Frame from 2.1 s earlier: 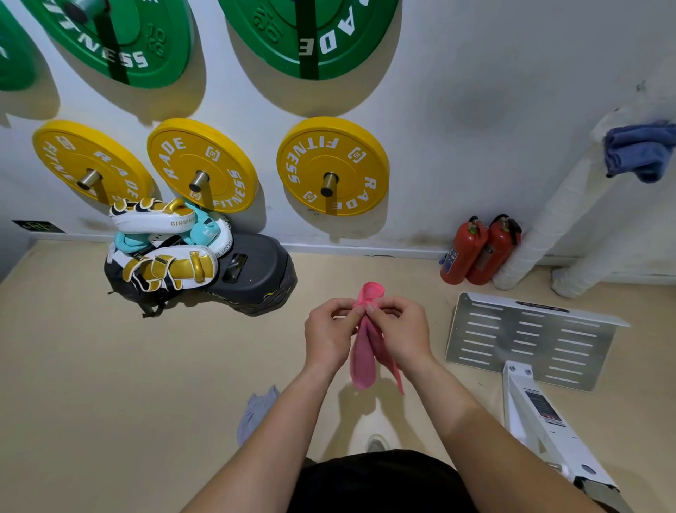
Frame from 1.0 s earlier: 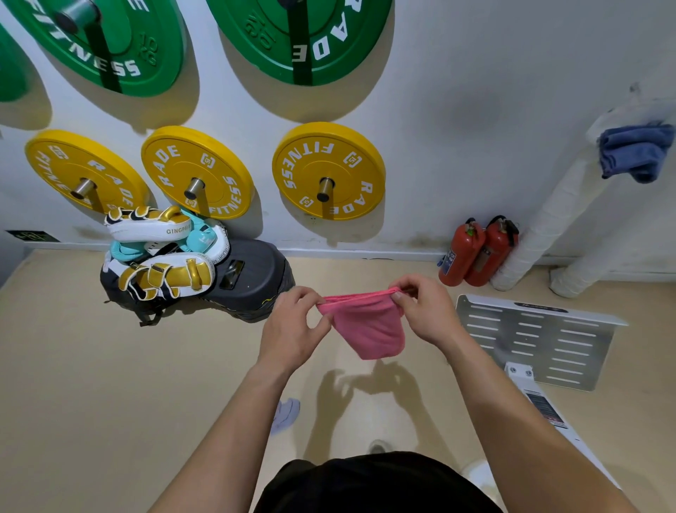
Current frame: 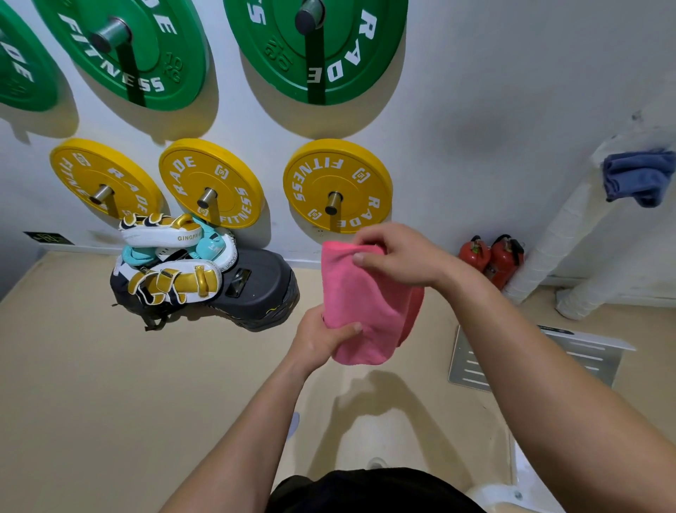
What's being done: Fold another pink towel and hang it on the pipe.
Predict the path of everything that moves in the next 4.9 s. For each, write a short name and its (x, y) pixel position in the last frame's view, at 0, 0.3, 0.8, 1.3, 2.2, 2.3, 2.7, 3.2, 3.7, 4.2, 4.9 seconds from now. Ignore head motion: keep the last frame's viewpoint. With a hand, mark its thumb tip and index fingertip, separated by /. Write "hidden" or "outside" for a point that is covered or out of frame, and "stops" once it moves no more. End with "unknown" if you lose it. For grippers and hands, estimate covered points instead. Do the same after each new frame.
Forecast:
pink towel: (367, 304) (382, 288) (360, 311) (363, 332) (371, 319) (381, 310) (453, 255) (644, 106) outside outside outside
left hand: (362, 327)/(353, 317) (329, 331)/(323, 333) (278, 287)/(275, 297) (353, 296)/(354, 306) (356, 278)/(357, 285) (353, 268)/(350, 274) (430, 211)/(423, 221) (630, 53)/(606, 71) outside outside outside
right hand: (355, 256)/(352, 260) (421, 223)/(417, 227) (437, 283)/(436, 291) (370, 303)/(367, 309) (392, 320)/(397, 313) (398, 303)/(399, 292) (494, 227)/(492, 238) outside outside outside outside

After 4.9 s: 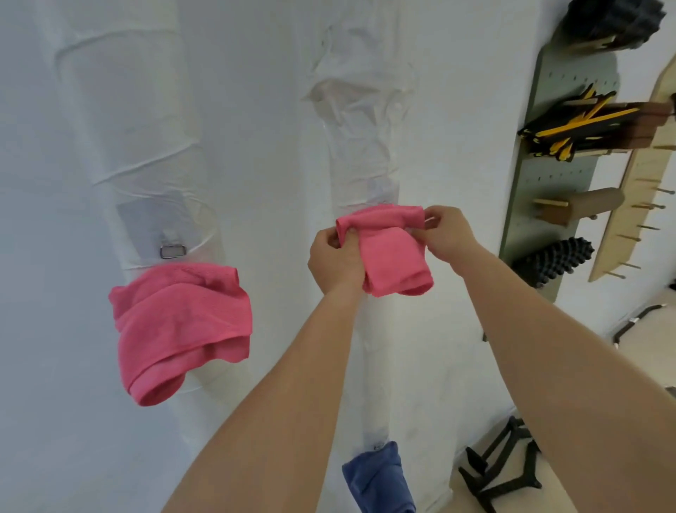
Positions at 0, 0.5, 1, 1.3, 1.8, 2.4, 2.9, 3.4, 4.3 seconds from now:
pink towel: (387, 250) (394, 255) (401, 261) (400, 261) (397, 255) (404, 259) (401, 260) (405, 259) (336, 277)
left hand: (351, 229)/(347, 234) (357, 251)/(362, 236) (385, 248)/(382, 226) (391, 267)/(386, 227) (382, 245)/(385, 230) (383, 246)/(387, 227) (383, 250)/(386, 229) (392, 240)/(400, 225) (240, 282)/(250, 234)
right hand: (406, 234)/(412, 228) (414, 238)/(403, 236) (394, 253)/(387, 227) (390, 248)/(384, 231) (407, 256)/(394, 226) (407, 239)/(395, 248) (397, 239)/(387, 232) (407, 236)/(391, 228) (354, 291)/(326, 297)

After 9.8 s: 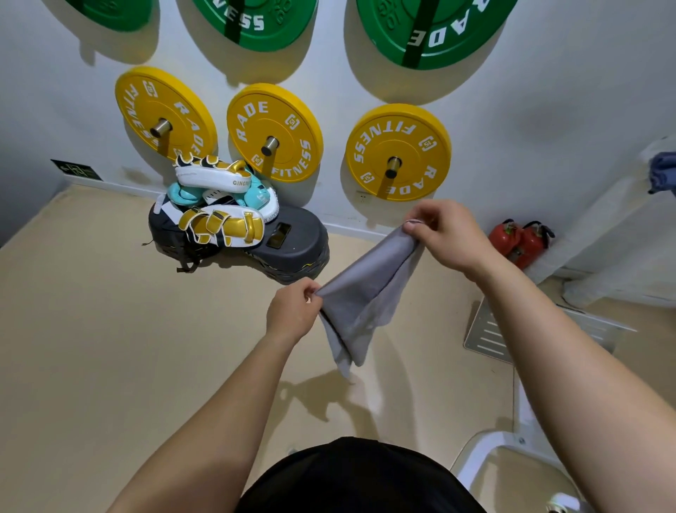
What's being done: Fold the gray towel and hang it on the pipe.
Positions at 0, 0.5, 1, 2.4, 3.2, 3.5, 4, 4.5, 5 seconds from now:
gray towel: (364, 296) (346, 313) (354, 313) (350, 310) (349, 327) (340, 330) (355, 323) (364, 290) (366, 277)
left hand: (316, 297)/(321, 296) (339, 276)/(349, 276) (335, 282)/(339, 280) (340, 277)/(340, 281) (346, 306)/(348, 295) (346, 295)/(341, 295) (338, 286)/(341, 289) (339, 286)/(338, 284) (286, 312)/(290, 307)
right hand: (407, 225)/(404, 230) (345, 281)/(344, 280) (346, 271)/(351, 272) (380, 285)/(375, 277) (351, 303)/(352, 303) (350, 300)/(349, 299) (357, 288)/(353, 286) (373, 246)/(368, 245) (416, 222)/(413, 224)

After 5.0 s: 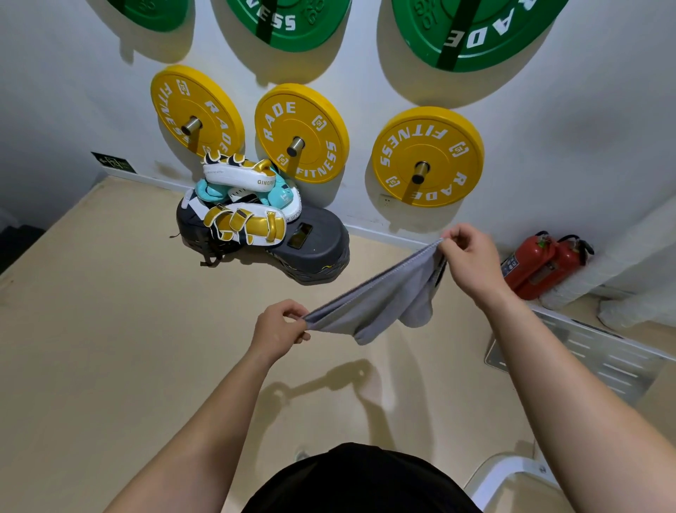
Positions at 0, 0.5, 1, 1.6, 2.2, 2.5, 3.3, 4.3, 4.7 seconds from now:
gray towel: (386, 297) (371, 309) (354, 297) (355, 325) (355, 342) (354, 338) (366, 337) (357, 322) (349, 323)
left hand: (301, 325)/(305, 321) (294, 299)/(296, 296) (280, 271)/(280, 271) (313, 276)/(311, 279) (356, 315)/(364, 308) (354, 322)/(355, 314) (330, 328)/(331, 314) (335, 297)/(332, 292) (362, 292)/(357, 288)
right hand: (443, 243)/(439, 245) (453, 268)/(452, 281) (443, 267)/(441, 269) (417, 282)/(416, 286) (364, 316)/(363, 315) (352, 325)/(360, 318) (381, 312)/(378, 310) (397, 299)/(397, 299) (382, 298)/(365, 272)

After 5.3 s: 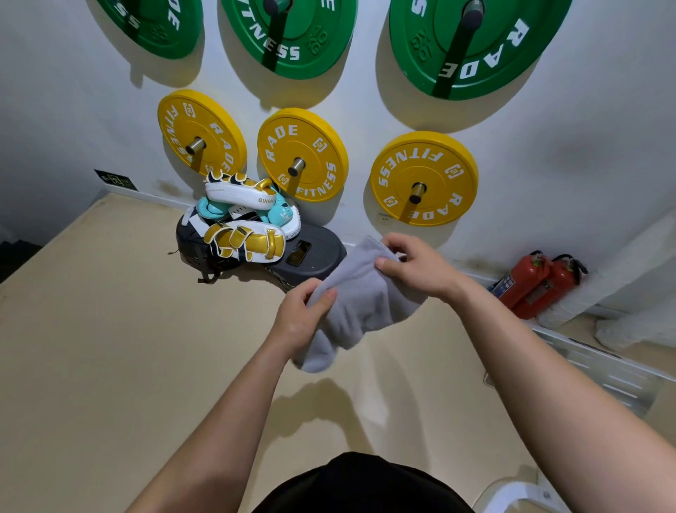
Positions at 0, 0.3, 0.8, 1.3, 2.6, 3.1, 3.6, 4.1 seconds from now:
gray towel: (356, 301) (339, 325) (353, 324) (353, 317) (350, 308) (359, 309) (374, 325) (381, 322)
left hand: (334, 290)/(326, 306) (349, 298)/(347, 302) (331, 336)/(317, 334) (280, 305)/(285, 307) (278, 259)/(272, 269) (291, 264)/(283, 278) (347, 291)/(343, 303) (381, 291)/(387, 297)
right hand: (377, 262)/(382, 262) (372, 295)/(369, 267) (374, 281)/(373, 284) (409, 288)/(403, 287) (401, 301)/(422, 318) (420, 309)/(415, 301) (399, 308)/(400, 309) (388, 313)/(379, 301)

